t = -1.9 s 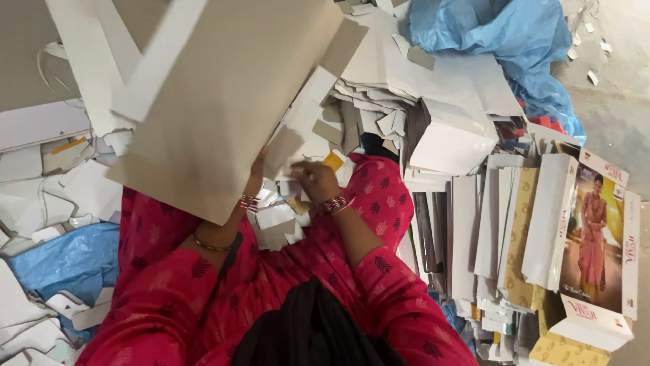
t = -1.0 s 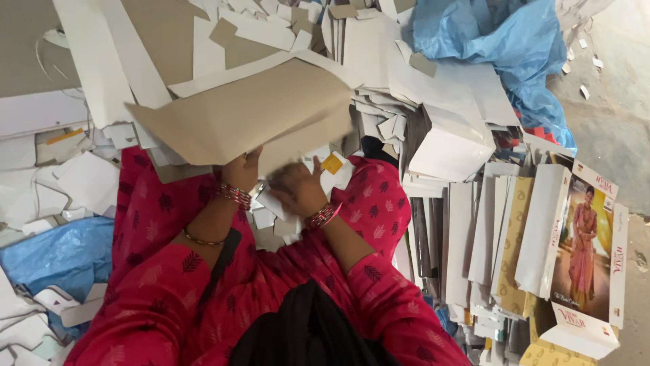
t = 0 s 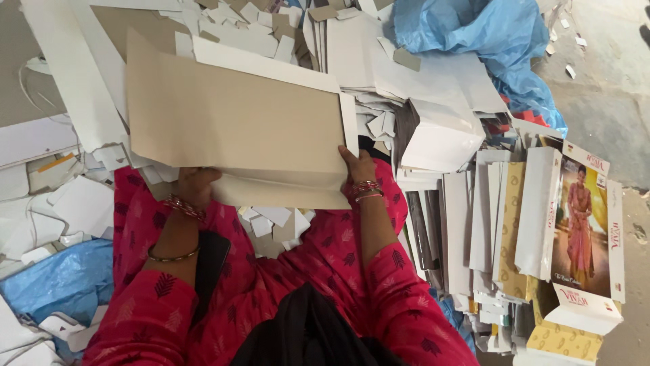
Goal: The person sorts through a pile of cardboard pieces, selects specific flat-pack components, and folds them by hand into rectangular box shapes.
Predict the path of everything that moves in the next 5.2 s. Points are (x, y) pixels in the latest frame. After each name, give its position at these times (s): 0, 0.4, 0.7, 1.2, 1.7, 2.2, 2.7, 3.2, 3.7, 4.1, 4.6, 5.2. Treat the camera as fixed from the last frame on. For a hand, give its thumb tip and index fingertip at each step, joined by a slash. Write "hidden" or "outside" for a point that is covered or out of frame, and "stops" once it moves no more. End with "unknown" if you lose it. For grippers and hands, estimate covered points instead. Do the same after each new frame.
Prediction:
white and brown cardboard box blank: (242, 124) (241, 105) (275, 82) (269, 106) (265, 114) (217, 86) (232, 93) (247, 87) (244, 91) (247, 95) (250, 87) (239, 86)
left hand: (217, 176)/(218, 172) (179, 153)/(187, 140) (226, 155)/(225, 127) (245, 158)/(250, 160) (192, 158)/(217, 160) (184, 139)/(187, 133) (244, 159)/(241, 148) (228, 177)/(230, 171) (217, 173)/(215, 168) (214, 148)/(215, 133) (221, 156)/(225, 149) (257, 171)/(263, 158)
right hand: (342, 150)/(351, 155) (354, 154)/(347, 154) (313, 164)/(304, 157) (267, 197)/(260, 189) (282, 162)/(275, 154) (328, 157)/(321, 149) (282, 179)/(295, 152) (314, 177)/(308, 158) (312, 181)/(312, 174) (280, 191)/(263, 174) (281, 188)/(270, 163) (267, 185)/(260, 165)

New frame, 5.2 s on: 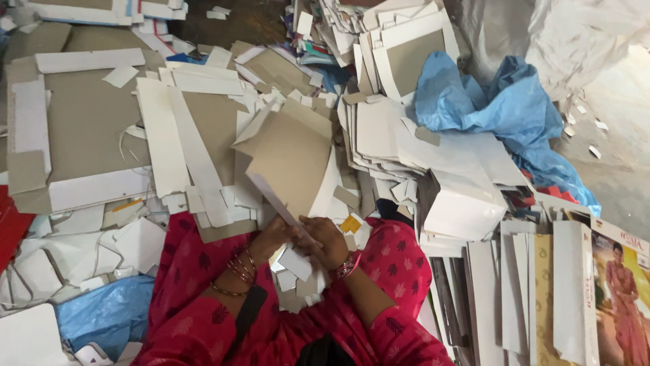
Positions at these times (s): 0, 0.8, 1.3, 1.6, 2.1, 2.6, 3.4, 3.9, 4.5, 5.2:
white and brown cardboard box blank: (289, 161) (304, 158) (292, 162) (306, 161) (301, 163) (292, 162) (326, 155) (322, 147) (315, 161) (364, 141)
left hand: (297, 230)/(303, 221) (314, 242)/(310, 224) (297, 220)/(302, 224) (299, 224)/(303, 231) (300, 229)/(304, 230) (289, 209)/(280, 207) (294, 226)/(295, 221) (297, 221)/(299, 217) (304, 230)/(306, 227) (292, 230)/(295, 218)
right hand: (305, 243)/(301, 224) (303, 242)/(304, 212) (304, 246)/(299, 225) (299, 258)/(298, 227) (302, 253)/(299, 229) (298, 256)/(298, 237) (317, 233)/(310, 232) (334, 220)/(336, 212) (364, 212)/(338, 207) (375, 208)/(370, 209)

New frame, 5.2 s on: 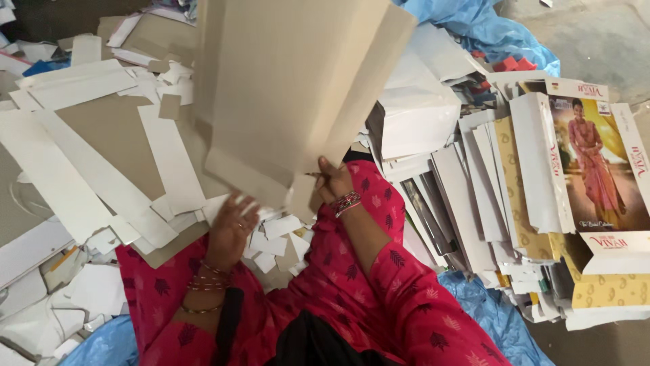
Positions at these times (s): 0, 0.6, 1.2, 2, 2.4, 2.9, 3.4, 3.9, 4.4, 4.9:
white and brown cardboard box blank: (284, 86) (254, 90) (279, 85) (302, 104) (302, 112) (310, 102) (242, 72) (220, 148) (214, 140) (227, 153)
left hand: (238, 214)/(238, 199) (261, 216)/(256, 198) (270, 214)/(263, 193) (277, 238)/(286, 223) (258, 216)/(251, 197) (259, 212)/(257, 201) (247, 211)/(241, 184) (227, 215)/(208, 198) (220, 211)/(206, 196) (221, 219)/(191, 195)
right hand: (321, 158)/(318, 160) (292, 181)/(292, 175) (310, 170)/(309, 165) (333, 163)/(330, 169) (334, 167)/(353, 153) (381, 131)/(368, 133) (271, 175)/(261, 168) (315, 176)/(308, 159) (312, 164)/(305, 149) (312, 182)/(329, 163)

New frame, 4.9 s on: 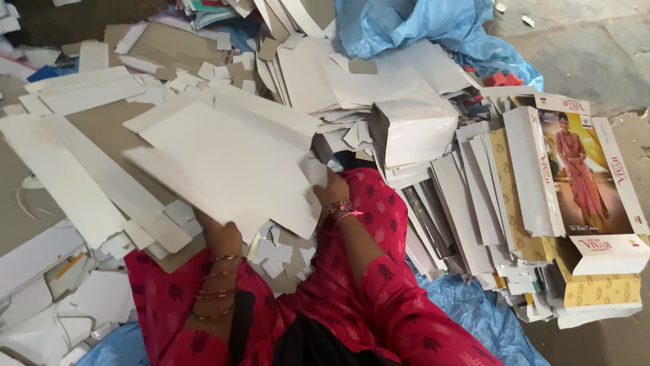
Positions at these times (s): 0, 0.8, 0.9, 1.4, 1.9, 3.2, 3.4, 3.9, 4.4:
white and brown cardboard box blank: (232, 158) (272, 164) (275, 163) (283, 104) (321, 177) (336, 230) (360, 214) (357, 242) (632, 125)
left hand: (227, 222)/(197, 199) (237, 218)/(229, 201) (241, 219)/(233, 202) (254, 222)/(243, 204) (268, 235)/(261, 210) (241, 228)/(235, 206) (246, 230)/(243, 206) (265, 228)/(262, 199) (252, 216)/(237, 195)
right hand: (314, 185)/(331, 166) (391, 160)/(362, 140) (369, 158)/(359, 145) (399, 156)/(400, 150) (391, 181)/(397, 167) (460, 236)/(459, 206) (476, 231)/(484, 205) (452, 251)/(453, 228) (601, 228)/(621, 222)

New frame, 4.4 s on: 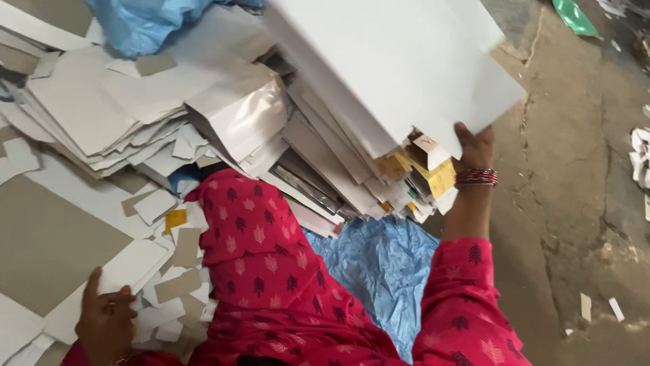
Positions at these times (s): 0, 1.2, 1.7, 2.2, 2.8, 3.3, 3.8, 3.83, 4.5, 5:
white and brown cardboard box blank: (396, 56) (354, 147) stops
white and brown cardboard box blank: (46, 242) (46, 242) (46, 242) (31, 240) (46, 234) (25, 250) (69, 261) (63, 265) (71, 205) (74, 174)
left hand: (126, 289)/(93, 276) (59, 304)/(16, 287) (68, 298)/(60, 286) (136, 274)/(140, 267) (106, 285)/(107, 270) (149, 292)/(121, 271) (76, 304)/(83, 303) (72, 306)/(77, 304) (116, 307)/(98, 291) (36, 320)/(19, 318)
right hand: (452, 129)/(465, 116) (421, 120)/(439, 122) (139, 301)/(93, 284) (116, 280)/(89, 277) (154, 294)/(129, 288) (117, 317)/(74, 284) (162, 334)/(134, 329) (163, 328)/(136, 326) (158, 201)/(157, 187) (190, 167)/(187, 171)

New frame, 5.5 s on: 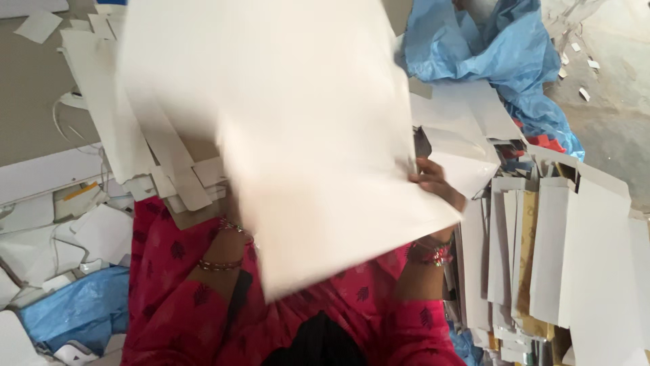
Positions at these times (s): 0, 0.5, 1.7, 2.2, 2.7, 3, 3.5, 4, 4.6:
white and brown cardboard box blank: (295, 122) (297, 161) (282, 108) (278, 141) (295, 147) (293, 137) (297, 138) (298, 144) (289, 154)
left hand: (242, 169)/(258, 165) (211, 174)/(237, 166) (255, 181)/(252, 185) (231, 169)/(228, 183) (251, 192)/(272, 153) (249, 186)/(272, 147) (250, 190)/(253, 167) (259, 196)/(284, 158) (268, 187)/(273, 170)
right hand: (436, 199)/(433, 183) (410, 185)/(404, 177) (347, 191)/(345, 171) (327, 202)/(340, 170) (319, 195)/(321, 181) (319, 193)/(333, 165) (333, 181)/(339, 181) (328, 181)/(338, 163) (317, 202)/(317, 173)

